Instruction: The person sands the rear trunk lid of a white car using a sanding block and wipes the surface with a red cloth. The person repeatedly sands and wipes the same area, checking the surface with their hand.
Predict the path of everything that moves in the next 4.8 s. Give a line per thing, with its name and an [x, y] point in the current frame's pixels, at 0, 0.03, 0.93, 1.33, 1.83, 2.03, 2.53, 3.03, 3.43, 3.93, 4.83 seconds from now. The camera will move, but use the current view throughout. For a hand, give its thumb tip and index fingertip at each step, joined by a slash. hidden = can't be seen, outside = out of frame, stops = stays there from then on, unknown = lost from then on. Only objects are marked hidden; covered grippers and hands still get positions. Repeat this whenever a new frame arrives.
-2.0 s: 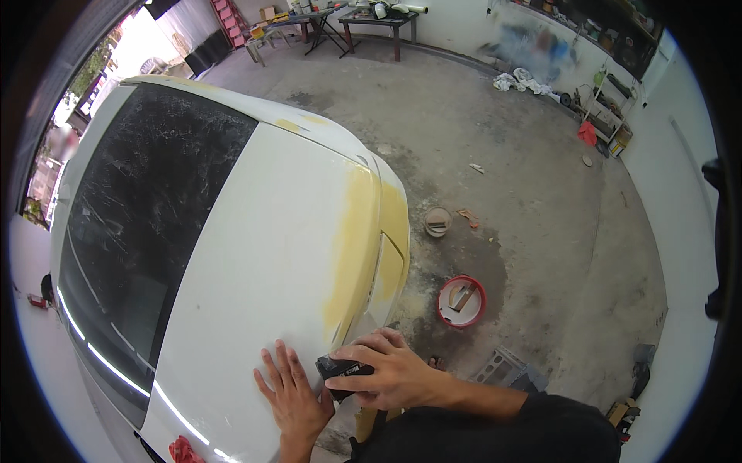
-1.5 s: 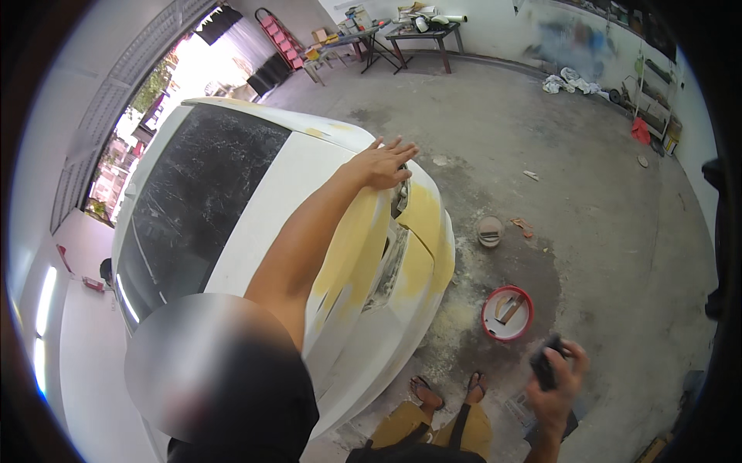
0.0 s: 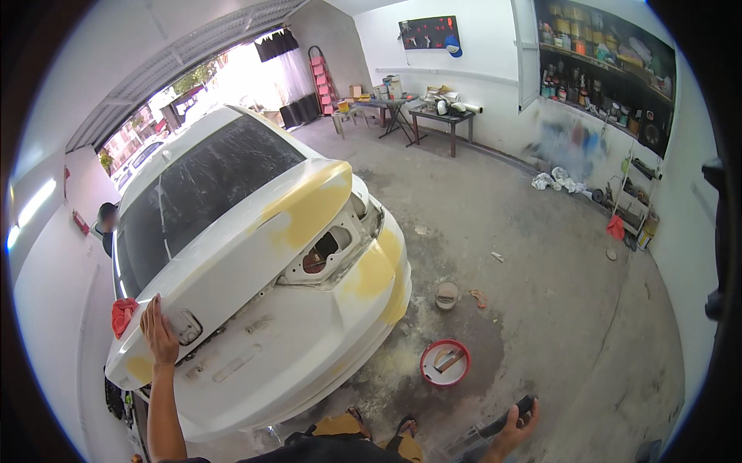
black sanding block with sandpaper: [508, 418] [508, 418] [483, 397] [289, 315] [192, 282] [192, 286] [353, 170] [322, 165] [382, 185] [495, 302] [356, 366]
white car trunk lid: [226, 266] [226, 266] [225, 267] [229, 265] [229, 265] [229, 265] [236, 255] [236, 260] [236, 250] [209, 260] [209, 260]
left hand: [162, 316]/[156, 296] [162, 315]/[156, 295] [230, 270]/[212, 245] [221, 267]/[217, 235] [183, 262]/[194, 238] [176, 271]/[194, 237] [241, 270]/[220, 237] [233, 273]/[217, 240] [236, 271]/[216, 242] [369, 215]/[362, 185] [349, 363]/[343, 330]
right hand: [513, 407]/[533, 399] [515, 408]/[535, 400] [486, 387]/[512, 377] [284, 299]/[300, 282] [191, 287]/[197, 273] [192, 306]/[202, 282] [339, 182]/[359, 174] [317, 186]/[332, 178] [377, 210]/[388, 206] [490, 309]/[497, 309] [369, 376]/[352, 358]

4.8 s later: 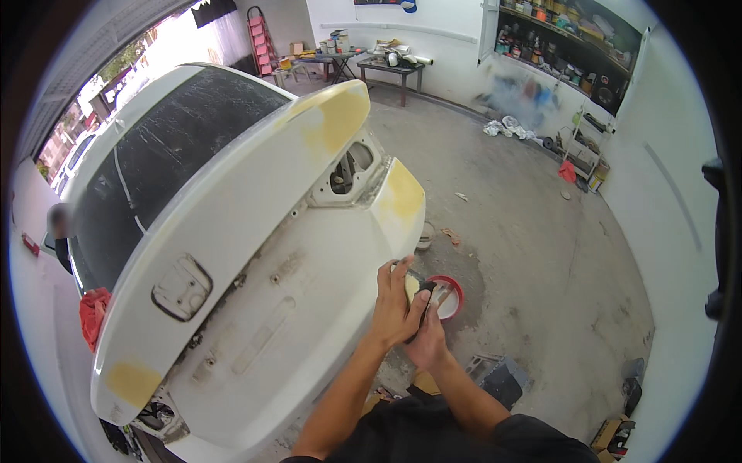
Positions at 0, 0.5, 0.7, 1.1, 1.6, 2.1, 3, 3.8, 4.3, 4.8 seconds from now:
black sanding block with sandpaper: [420, 299] [422, 276] [429, 276] [419, 284] [417, 288] [416, 279] [413, 282] [435, 275] [468, 268] [475, 276]
left hand: [423, 292]/[405, 259] [420, 285]/[411, 278] [411, 281]/[415, 274] [396, 278]/[406, 276] [390, 282]/[394, 273] [410, 280]/[403, 272] [409, 291]/[402, 282] [419, 318]/[393, 288] [324, 393]/[289, 380] [329, 202]/[286, 168]
right hand: [430, 307]/[400, 296] [426, 291]/[432, 270] [428, 288]/[437, 264] [433, 275]/[420, 269] [444, 272]/[427, 278] [432, 285]/[431, 259] [414, 303]/[416, 262] [436, 292]/[434, 272] [466, 277]/[466, 263] [479, 285]/[475, 272]

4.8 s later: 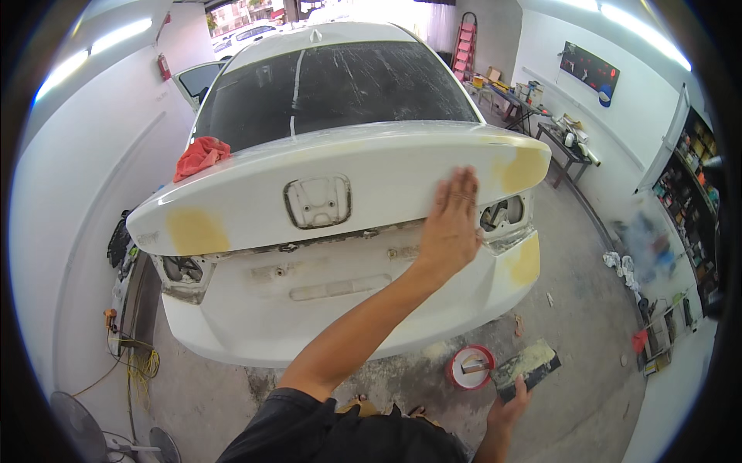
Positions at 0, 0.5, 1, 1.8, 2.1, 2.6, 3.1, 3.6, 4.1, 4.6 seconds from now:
black sanding block with sandpaper: [525, 369] [534, 369] [527, 334] [493, 317] [499, 290] [397, 193] [400, 211] [405, 219] [391, 221] [515, 198]
red cloth: [202, 156] [202, 156] [202, 156] [202, 156] [271, 185] [301, 217] stops
white car trunk lid: [342, 164] [325, 164] [323, 201] [380, 220] stops
left hand: [475, 229]/[464, 178] [372, 149]/[338, 129] [331, 209]/[329, 195] [200, 201]/[188, 175] [280, 196]/[273, 171] [185, 212]/[180, 225] [234, 236]/[229, 249] [161, 240]/[151, 259] [250, 240]/[239, 254] [290, 206]/[275, 218]
right hand: [523, 378]/[526, 367] [534, 374]/[529, 367] [528, 344]/[524, 338] [470, 348]/[488, 333] [482, 314]/[496, 294] [396, 221]/[401, 206] [388, 246]/[386, 235] [392, 250]/[392, 239] [375, 249]/[377, 240] [515, 208]/[502, 202]

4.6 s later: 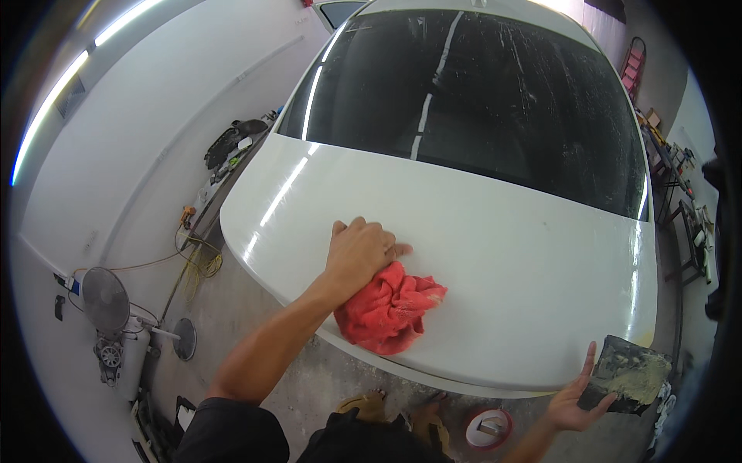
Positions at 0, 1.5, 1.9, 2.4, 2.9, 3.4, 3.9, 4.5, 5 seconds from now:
black sanding block with sandpaper: [626, 375] [626, 390] [624, 388] [607, 395] [600, 396] [605, 393] [613, 394] [619, 391] [612, 392]
red cloth: [388, 308] [307, 211] [342, 230] [416, 263] stops
left hand: [389, 243]/[365, 248] [207, 118]/[219, 136] [376, 174]/[353, 190] [426, 288]/[395, 304] [328, 214]/[303, 231] [347, 252]/[326, 269] [421, 314]/[390, 332] [440, 330]/[411, 346] [410, 336]/[378, 358]
right hand: [615, 393]/[614, 362] [583, 406]/[611, 398] [594, 391]/[609, 407] [583, 410]/[587, 380] [578, 417]/[577, 380] [580, 411]/[582, 377] [591, 405]/[598, 372] [594, 406]/[614, 378] [584, 406]/[601, 381]

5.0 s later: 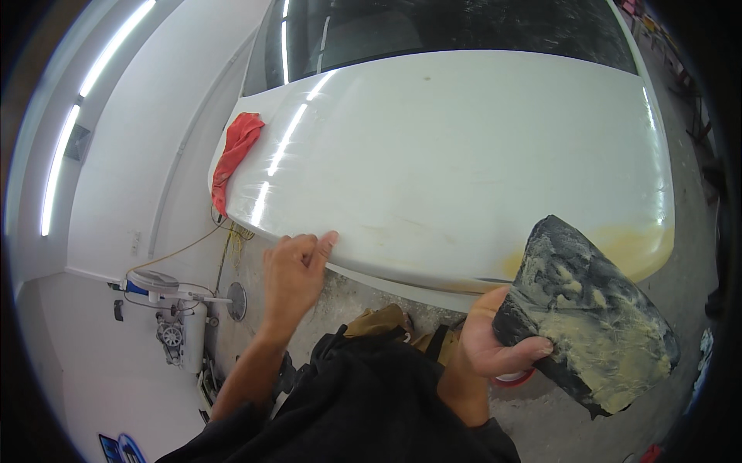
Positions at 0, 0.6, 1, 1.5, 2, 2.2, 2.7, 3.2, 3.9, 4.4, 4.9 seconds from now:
black sanding block with sandpaper: [587, 316] [590, 316] [588, 319] [579, 330] [574, 327] [584, 325] [579, 328] [576, 323] [553, 334] [540, 323] [557, 351]
left hand: [312, 224]/[292, 249] [335, 237]/[314, 262] [291, 223]/[274, 197] [419, 292]/[399, 216] [283, 176]/[270, 158] [340, 234]/[318, 188] [366, 336]/[374, 284] [350, 146]/[333, 112] [328, 192]/[314, 151] [410, 199]/[425, 150] [235, 144]/[229, 130]
right hand: [530, 329]/[566, 292] [543, 329]/[575, 285] [545, 344]/[571, 297] [555, 369]/[592, 328] [589, 334]/[598, 273] [571, 341]/[576, 269] [537, 357]/[555, 262] [528, 360]/[543, 271] [522, 360]/[535, 289] [506, 374]/[548, 298] [505, 333]/[511, 295]

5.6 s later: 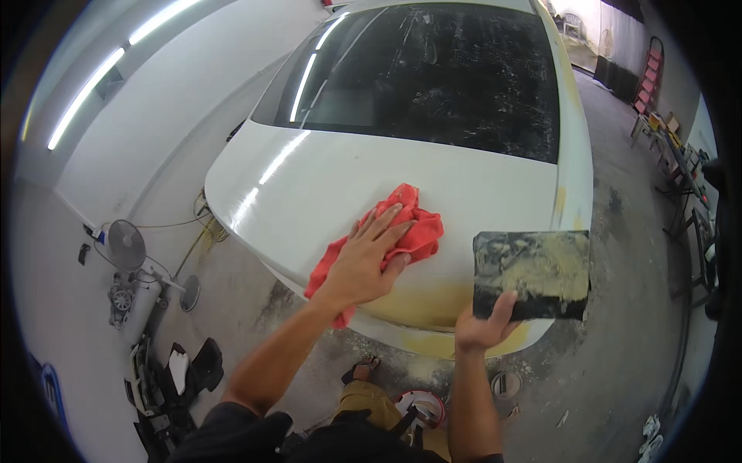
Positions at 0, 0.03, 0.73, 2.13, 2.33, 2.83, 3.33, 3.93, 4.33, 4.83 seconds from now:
black sanding block with sandpaper: [531, 274] [540, 271] [546, 258] [564, 278] [567, 281] [572, 280] [573, 280] [572, 279] stops
red cloth: [394, 237] [410, 245] [373, 225] [225, 173] stops
left hand: [398, 259]/[402, 224] [413, 267]/[418, 230] [372, 241]/[372, 208] [258, 187]/[246, 198] [230, 178]/[219, 188] [266, 203]/[250, 215] [310, 237]/[290, 248] [292, 222]/[277, 234] [226, 191]/[217, 202] [236, 200]/[226, 213]
right hand: [489, 301]/[507, 283] [502, 295]/[516, 279] [534, 275]/[538, 264] [522, 295]/[555, 299] [529, 297]/[557, 298] [541, 293]/[561, 296] [547, 300]/[572, 296] [542, 297]/[568, 296] [526, 293]/[556, 291] [526, 290]/[554, 287]

